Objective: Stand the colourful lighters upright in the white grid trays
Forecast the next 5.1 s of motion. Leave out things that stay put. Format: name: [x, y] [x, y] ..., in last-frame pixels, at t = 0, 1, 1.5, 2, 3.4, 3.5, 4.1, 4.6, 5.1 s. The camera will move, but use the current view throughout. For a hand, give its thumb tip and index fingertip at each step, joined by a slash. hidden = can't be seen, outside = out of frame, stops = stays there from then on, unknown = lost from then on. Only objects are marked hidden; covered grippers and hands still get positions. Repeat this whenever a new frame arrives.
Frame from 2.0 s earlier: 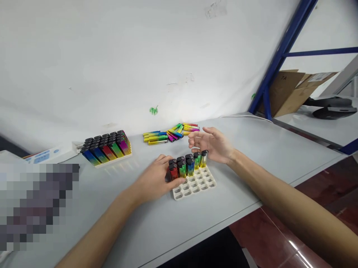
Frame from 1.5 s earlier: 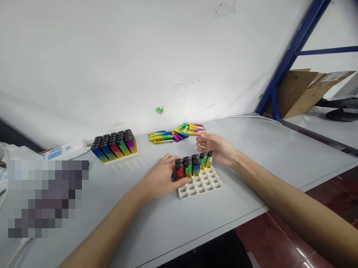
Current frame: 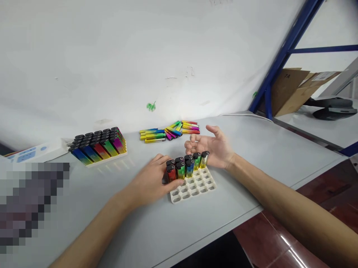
white grid tray: [191, 185] [190, 195] stops
left hand: [183, 181]/[176, 177] [181, 192]/[177, 182] [180, 190]/[175, 184] [179, 188]/[175, 183] [179, 189]/[176, 180] [179, 189]/[177, 180] [180, 189]/[176, 183] stops
right hand: [206, 126]/[196, 140] [204, 130]/[194, 150] [194, 135]/[204, 143] [201, 130]/[209, 142] [204, 127]/[199, 126] [203, 128]/[199, 127] [207, 124]/[205, 117] [200, 134]/[198, 129] [199, 137]/[201, 136]

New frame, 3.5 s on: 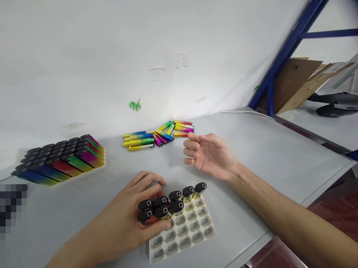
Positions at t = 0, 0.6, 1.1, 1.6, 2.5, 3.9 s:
red and gold lighter: [182, 135] [182, 135] [184, 136] [189, 140] [204, 145] [197, 149]
left hand: [167, 218]/[165, 205] [168, 220]/[164, 210] [169, 224]/[165, 209] [169, 224]/[166, 208] [171, 223]/[169, 202] [172, 227]/[168, 204]
right hand: [198, 138]/[192, 137] [202, 130]/[201, 121] [194, 139]/[192, 133] [194, 142]/[196, 140] [199, 130]/[204, 146] [196, 134]/[190, 143]

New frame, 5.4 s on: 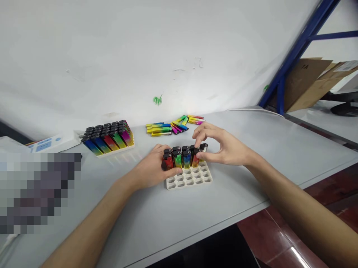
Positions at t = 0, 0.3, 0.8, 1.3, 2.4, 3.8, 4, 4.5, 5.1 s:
blue and gold lighter: [182, 127] [182, 127] [182, 127] [182, 127] [182, 127] [205, 131] [203, 128] [205, 131] [205, 132]
left hand: [182, 169]/[174, 163] [182, 169]/[174, 163] [182, 175]/[176, 160] [183, 177]/[177, 159] [182, 177]/[177, 160] [181, 176]/[176, 159] stops
right hand: [198, 157]/[199, 150] [200, 146]/[198, 145] [216, 117]/[199, 133] [225, 120]/[196, 135] [202, 134]/[202, 126] [204, 117]/[197, 125] [200, 120]/[199, 122] [201, 120]/[203, 135] [201, 121]/[201, 134]

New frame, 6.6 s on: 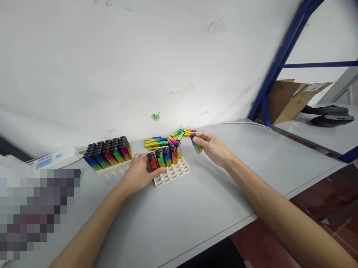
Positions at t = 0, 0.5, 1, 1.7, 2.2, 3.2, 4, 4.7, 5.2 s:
white grid tray: [172, 172] [171, 172] [174, 173] [176, 178] [179, 180] stops
blue and gold lighter: [196, 144] [182, 152] [182, 152] [190, 160] stops
magenta and gold lighter: [188, 135] [188, 135] [188, 135] [197, 139] [203, 139] [199, 142] [201, 141] stops
left hand: [165, 167]/[159, 165] [167, 167]/[159, 164] [168, 169]/[162, 163] [169, 172]/[160, 168] [172, 176]/[162, 173] [173, 175]/[166, 172] stops
right hand: [193, 138]/[193, 140] [182, 152]/[184, 148] [183, 153]/[187, 153] [200, 142]/[203, 138] [203, 130]/[202, 132] [192, 141]/[195, 145] [201, 133]/[204, 146] stops

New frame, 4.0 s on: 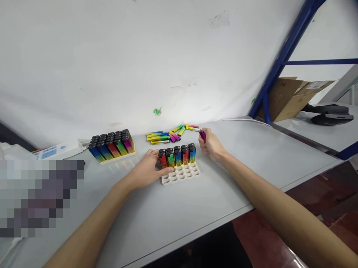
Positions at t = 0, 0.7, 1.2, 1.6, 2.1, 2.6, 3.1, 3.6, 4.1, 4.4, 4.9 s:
white grid tray: [180, 172] [180, 173] [181, 173] [180, 173] [181, 173] [172, 179] [168, 182] [180, 173] stops
magenta and gold lighter: [202, 136] [204, 135] [203, 134] [203, 134] [198, 133] [171, 164] [163, 163] stops
left hand: [175, 168]/[168, 166] [175, 168]/[168, 165] [175, 168]/[168, 165] [175, 168]/[168, 166] [167, 169]/[160, 167] [166, 176]/[162, 170] [169, 177]/[161, 171] [172, 170]/[161, 168] [172, 170]/[161, 169] [171, 170]/[158, 169] [172, 169]/[162, 168]
right hand: [202, 128]/[205, 140] [203, 127]/[207, 139] [204, 126]/[208, 140] [205, 124]/[208, 140] [196, 132]/[191, 131] [161, 174]/[167, 164] [157, 174]/[163, 164] [204, 127]/[190, 134] [199, 130]/[189, 138] [198, 129]/[198, 133] [201, 131]/[201, 136]

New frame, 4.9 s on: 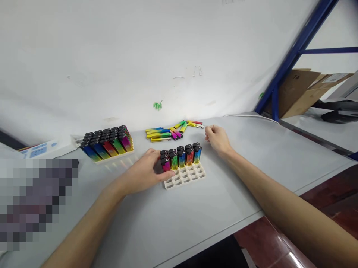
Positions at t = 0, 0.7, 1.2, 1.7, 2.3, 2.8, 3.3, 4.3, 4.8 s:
silver and gold lighter: [195, 125] [202, 131] [207, 135] [213, 135] [206, 127] [210, 132] [216, 131] [211, 130] [178, 162]
left hand: [175, 170]/[163, 169] [175, 172]/[165, 170] [174, 171]/[167, 167] [174, 171]/[168, 165] [174, 171]/[167, 164] [174, 170]/[166, 165] [174, 170]/[166, 164] [176, 171]/[167, 166] [178, 179]/[174, 167]
right hand: [205, 128]/[206, 133] [185, 131]/[186, 127] [209, 138]/[213, 136] [209, 127]/[209, 127] [205, 129]/[201, 133] [211, 121]/[205, 132] [214, 123]/[218, 136] [211, 120]/[207, 128] [178, 167]/[181, 159]

